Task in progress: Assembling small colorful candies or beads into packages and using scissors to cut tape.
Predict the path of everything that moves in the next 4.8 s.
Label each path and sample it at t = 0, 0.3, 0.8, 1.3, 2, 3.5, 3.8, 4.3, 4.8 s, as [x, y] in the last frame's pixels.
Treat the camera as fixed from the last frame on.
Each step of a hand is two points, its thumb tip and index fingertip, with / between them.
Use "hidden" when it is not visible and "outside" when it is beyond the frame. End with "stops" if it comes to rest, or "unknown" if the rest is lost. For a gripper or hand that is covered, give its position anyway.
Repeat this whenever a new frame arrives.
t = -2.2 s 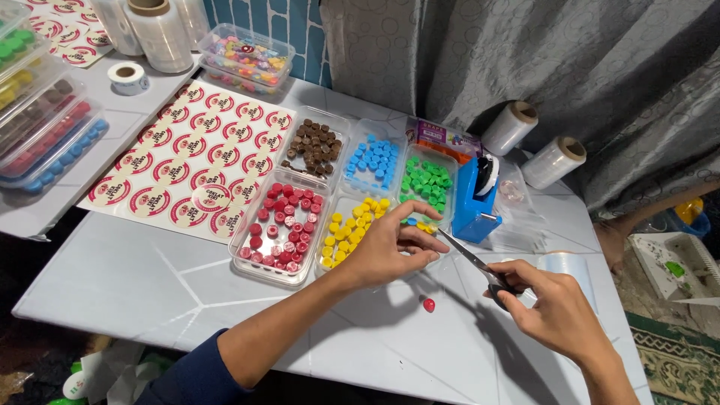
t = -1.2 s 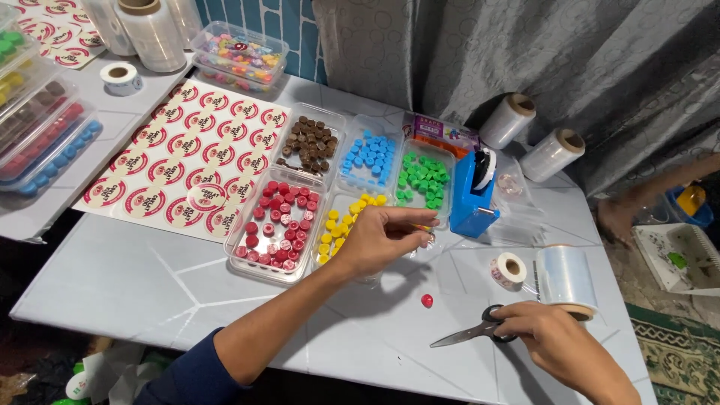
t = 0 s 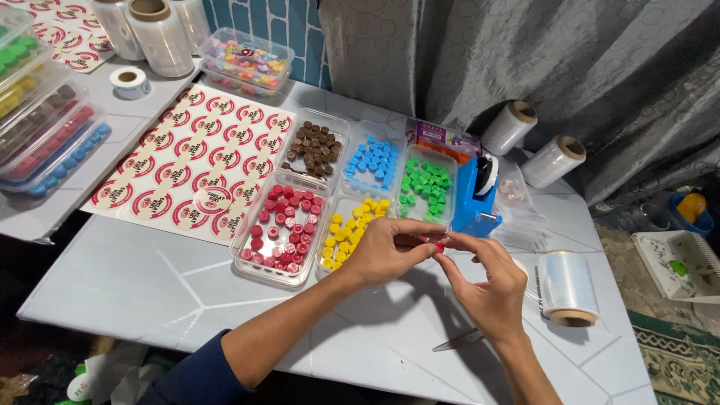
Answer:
left hand: [437, 248]/[448, 229] [435, 246]/[446, 229] [428, 243]/[435, 199] [438, 261]/[442, 216] [436, 265]/[444, 223] [433, 251]/[440, 223] [437, 243]/[437, 226] [432, 242]/[439, 230] [434, 240]/[437, 220]
right hand: [434, 255]/[450, 236] [440, 254]/[470, 214] [438, 254]/[457, 220] [438, 258]/[456, 224] [442, 248]/[435, 238] [441, 258]/[436, 246] [437, 266]/[433, 252] [438, 271]/[434, 251] [429, 259]/[437, 247]

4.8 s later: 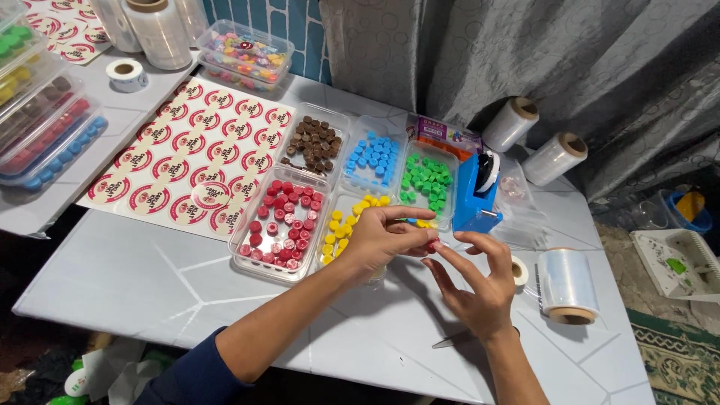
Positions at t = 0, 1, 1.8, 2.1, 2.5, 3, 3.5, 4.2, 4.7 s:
left hand: [435, 237]/[438, 217] [436, 240]/[424, 209] [442, 259]/[436, 213] [434, 239]/[428, 203] [431, 239]/[426, 203] [436, 230]/[431, 217] [431, 225]/[427, 218] [434, 236]/[433, 228] [432, 240]/[429, 228]
right hand: [429, 256]/[438, 244] [433, 250]/[438, 252] [433, 248]/[449, 241] [426, 229]/[430, 218] [427, 228]/[428, 221] [437, 218]/[430, 215] [421, 233]/[431, 215] [434, 233]/[434, 230] [437, 227]/[437, 230]

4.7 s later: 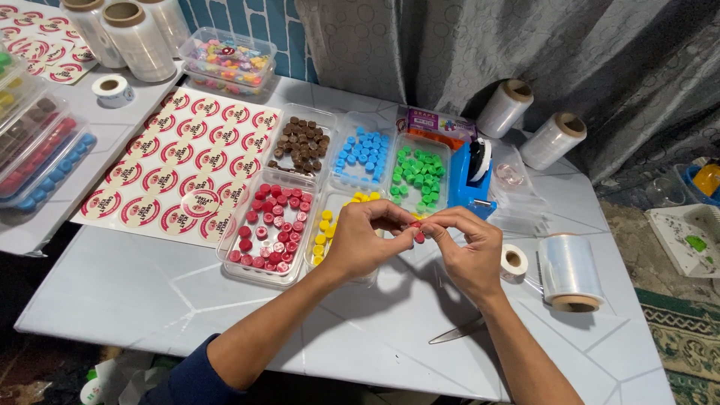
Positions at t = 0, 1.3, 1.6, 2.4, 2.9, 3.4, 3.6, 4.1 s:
left hand: [418, 235]/[415, 223] [416, 212]/[413, 203] [417, 208]/[413, 199] [417, 219]/[421, 205] [422, 229]/[422, 219] [422, 228]/[420, 217] [421, 226]/[416, 217] [416, 215]/[411, 208]
right hand: [423, 221]/[422, 224] [424, 236]/[414, 204] [404, 225]/[414, 198] [415, 226]/[420, 207] [422, 220]/[421, 218] [428, 208]/[423, 216] [426, 209]/[422, 215] [420, 208]/[417, 210]

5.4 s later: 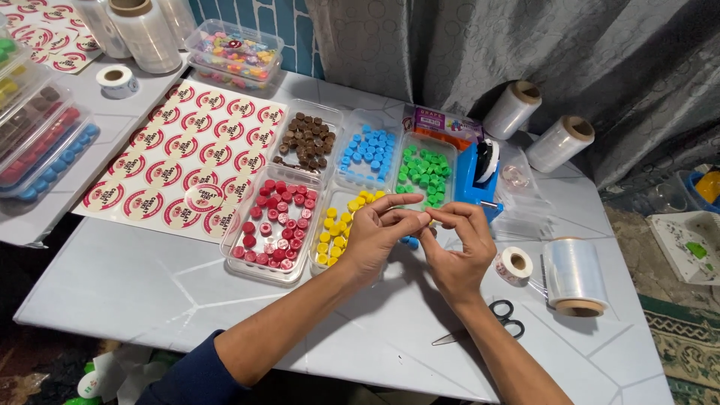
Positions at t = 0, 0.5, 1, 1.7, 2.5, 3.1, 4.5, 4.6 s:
piece of clear tape: hidden hidden hidden hidden hidden [491, 196] [448, 219] [439, 221]
left hand: [429, 218]/[420, 197] [427, 224]/[424, 200] [424, 226]/[421, 207] [423, 231]/[421, 208] [420, 229]/[420, 210] [420, 231]/[422, 209] [417, 223]/[416, 204] [420, 224]/[418, 205]
right hand: [420, 214]/[428, 209] [421, 220]/[423, 213] [429, 223]/[421, 210] [423, 222]/[418, 209] [507, 197]/[508, 196] [491, 191]/[494, 191] [453, 229]/[455, 212] [444, 229]/[444, 216]

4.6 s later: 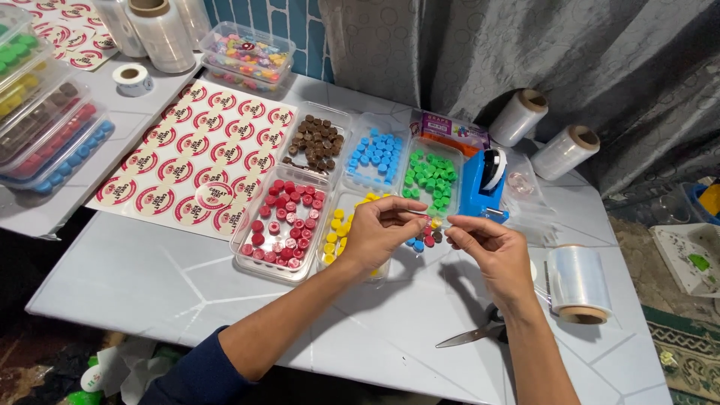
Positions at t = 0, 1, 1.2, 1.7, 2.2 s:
piece of clear tape: [446, 224] [428, 217] stops
right hand: [451, 232]/[451, 219] [428, 220]/[428, 214] [429, 219]/[429, 212] [429, 221]/[429, 213] [432, 224]/[429, 219]

